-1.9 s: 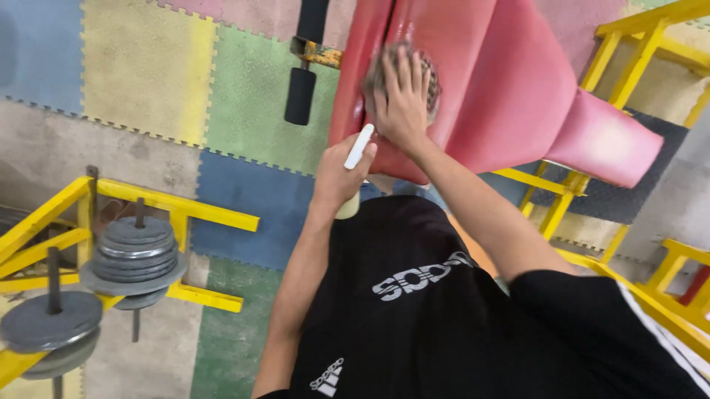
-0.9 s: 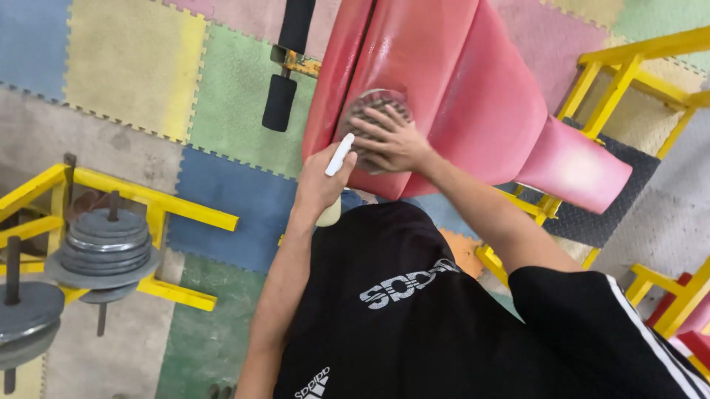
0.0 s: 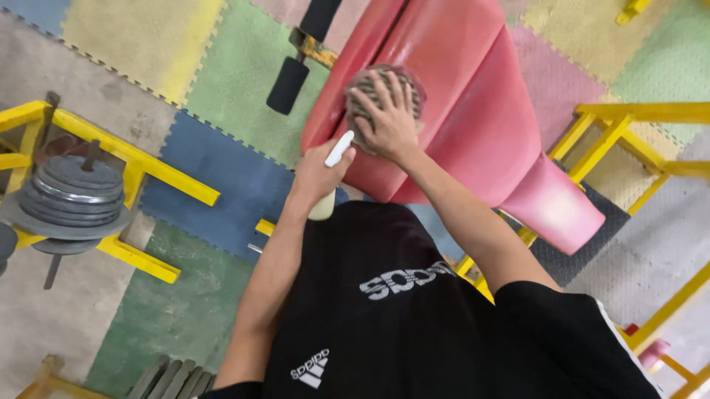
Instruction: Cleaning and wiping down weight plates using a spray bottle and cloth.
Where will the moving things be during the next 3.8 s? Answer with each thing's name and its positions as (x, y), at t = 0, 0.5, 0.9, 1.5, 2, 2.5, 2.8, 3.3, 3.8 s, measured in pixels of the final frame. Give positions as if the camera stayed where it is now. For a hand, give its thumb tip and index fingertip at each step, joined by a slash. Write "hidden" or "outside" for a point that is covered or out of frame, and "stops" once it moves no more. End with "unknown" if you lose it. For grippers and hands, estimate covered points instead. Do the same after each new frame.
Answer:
pale yellow spray bottle with white trigger: (330, 180) (342, 179) (379, 169) (437, 129) (457, 89) (455, 95) stops
checkered cleaning cloth: (384, 102) (397, 138) (420, 127) (445, 139) stops
small gray weight plate: (382, 118) (382, 118) (382, 118) (382, 118) (382, 118) (385, 116) (386, 122) (324, 219) (326, 364)
left hand: (353, 150)/(347, 144) (366, 151)/(360, 152) (405, 140)/(400, 139) (450, 113)/(441, 102) (416, 122)/(402, 90) (381, 119)/(353, 101) (385, 125)/(358, 117) (319, 227)/(303, 228) (326, 375)/(316, 378)
right hand: (359, 122)/(355, 91) (383, 161)/(374, 133) (427, 142)/(424, 122) (430, 156)/(443, 115) (454, 114)/(471, 72) (416, 135)/(422, 111) (397, 137)/(405, 111) (337, 205)/(336, 188) (328, 342)/(323, 333)

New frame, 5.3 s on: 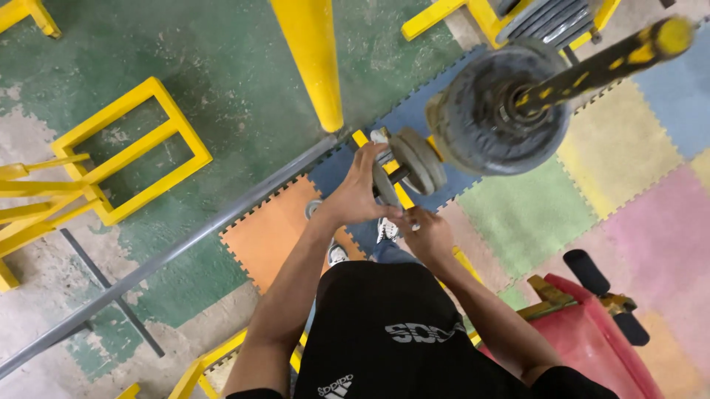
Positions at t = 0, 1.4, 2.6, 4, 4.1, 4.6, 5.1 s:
small gray-green weight plate: hidden hidden (320, 236) (326, 247) (326, 249) (302, 254) (269, 283)
left hand: (401, 216)/(384, 143) (279, 263)/(273, 249) (317, 253)/(315, 250) (323, 254)/(320, 249) (322, 252)/(318, 250) (294, 258)/(288, 250) (251, 282)/(246, 269)
right hand: (393, 220)/(407, 211) (315, 261)/(310, 254) (336, 239)/(339, 234) (328, 242)/(331, 240) (326, 244)/(330, 244) (308, 249)/(310, 249) (283, 273)/(280, 276)

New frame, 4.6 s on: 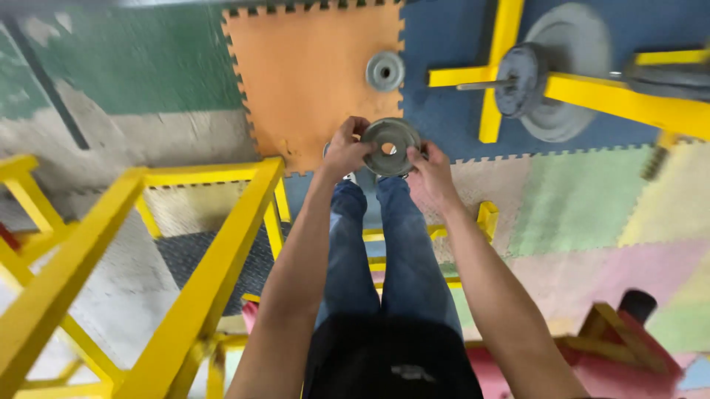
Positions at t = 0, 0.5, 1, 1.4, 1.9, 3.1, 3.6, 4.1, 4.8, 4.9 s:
small gray-green weight plate: (389, 147) (416, 214) (500, 289) (605, 333) outside outside stops
left hand: (375, 146)/(368, 127) (393, 207)/(393, 176) (497, 307)/(529, 259) (637, 359)/(682, 330) outside outside outside outside outside outside
right hand: (410, 148)/(406, 146) (489, 238)/(456, 227) (610, 361)/(560, 311) outside/(645, 360) outside outside outside outside outside outside

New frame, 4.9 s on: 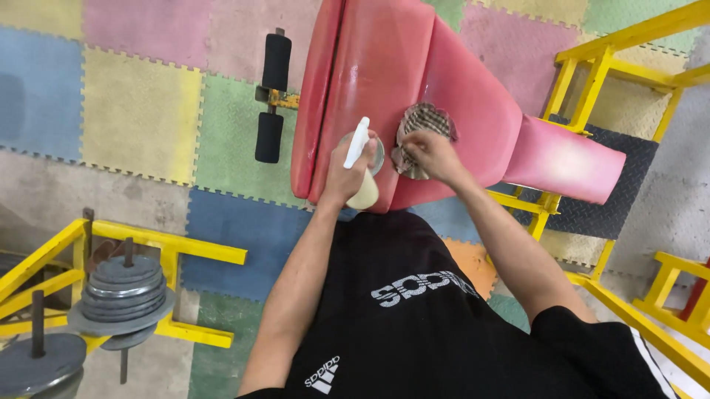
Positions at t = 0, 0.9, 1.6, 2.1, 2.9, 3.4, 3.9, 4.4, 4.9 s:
pale yellow spray bottle with white trigger: (359, 172) (318, 208) (313, 203) (314, 202) (305, 207) (303, 208) (291, 214) (288, 210) (311, 205)
checkered cleaning cloth: (425, 135) (398, 138) (358, 138) (363, 142) (352, 150) (342, 143) (328, 131) (355, 144) (353, 165)
left hand: (373, 142)/(375, 137) (345, 183)/(334, 177) (335, 173)/(319, 158) (334, 177)/(324, 162) (326, 183)/(320, 169) (322, 183)/(319, 173) (307, 188)/(302, 174) (306, 187)/(299, 172) (332, 184)/(330, 168)
right hand: (408, 148)/(402, 142) (399, 149)/(396, 116) (341, 159)/(342, 128) (347, 160)/(342, 131) (350, 178)/(336, 153) (323, 165)/(326, 136) (314, 150)/(317, 124) (349, 160)/(351, 136) (346, 186)/(344, 159)

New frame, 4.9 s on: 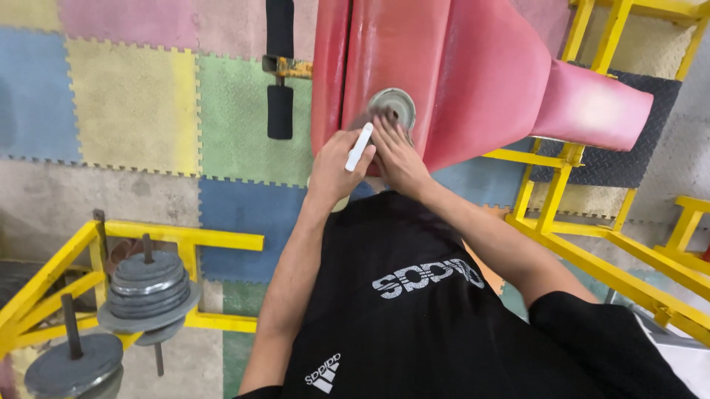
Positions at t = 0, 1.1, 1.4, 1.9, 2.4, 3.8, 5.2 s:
pale yellow spray bottle with white trigger: (347, 174) (351, 171) (343, 169) (342, 167) (337, 169) (345, 164) (339, 160)
checkered cleaning cloth: (383, 127) (420, 110) (387, 105) (382, 121) (397, 110) (385, 117) (378, 94)
small gray-green weight plate: (392, 113) (392, 113) (392, 113) (392, 113) (382, 103) (382, 97) (382, 97)
left hand: (371, 147)/(366, 130) (376, 144)/(368, 127) (363, 142)/(353, 132) (362, 138)/(354, 126) (355, 141)/(345, 128) (360, 132)/(345, 113) (353, 130)/(341, 117)
right hand: (377, 152)/(375, 121) (409, 132)/(398, 126) (382, 128)/(372, 96) (374, 142)/(374, 114) (382, 122)/(395, 88) (362, 142)/(356, 110) (363, 109)/(356, 78)

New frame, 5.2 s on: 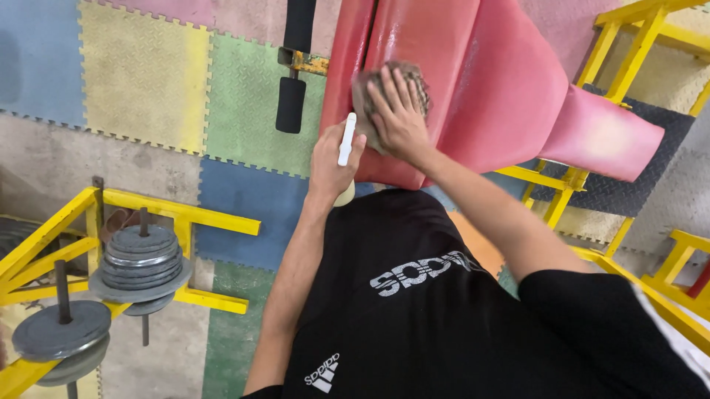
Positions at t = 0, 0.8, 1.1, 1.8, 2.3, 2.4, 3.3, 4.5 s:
pale yellow spray bottle with white trigger: (344, 165) (337, 168) (335, 169) (328, 174) (316, 179) (316, 180) (363, 156) (455, 70)
checkered cleaning cloth: (392, 102) (394, 119) (391, 117) (380, 101) (393, 134) (400, 131) (389, 178) (464, 85)
left hand: (362, 137)/(352, 122) (359, 141)/(349, 122) (358, 141)/(347, 123) (352, 144)/(343, 124) (348, 145)/(339, 126) (349, 147)/(340, 128) (391, 122)/(378, 95) (417, 122)/(398, 68)
right hand: (375, 114)/(372, 84) (378, 133)/(373, 117) (378, 125)/(375, 109) (359, 134)/(341, 104) (385, 153)/(381, 119) (388, 146)/(380, 114) (374, 171)/(387, 119) (434, 101)/(437, 50)

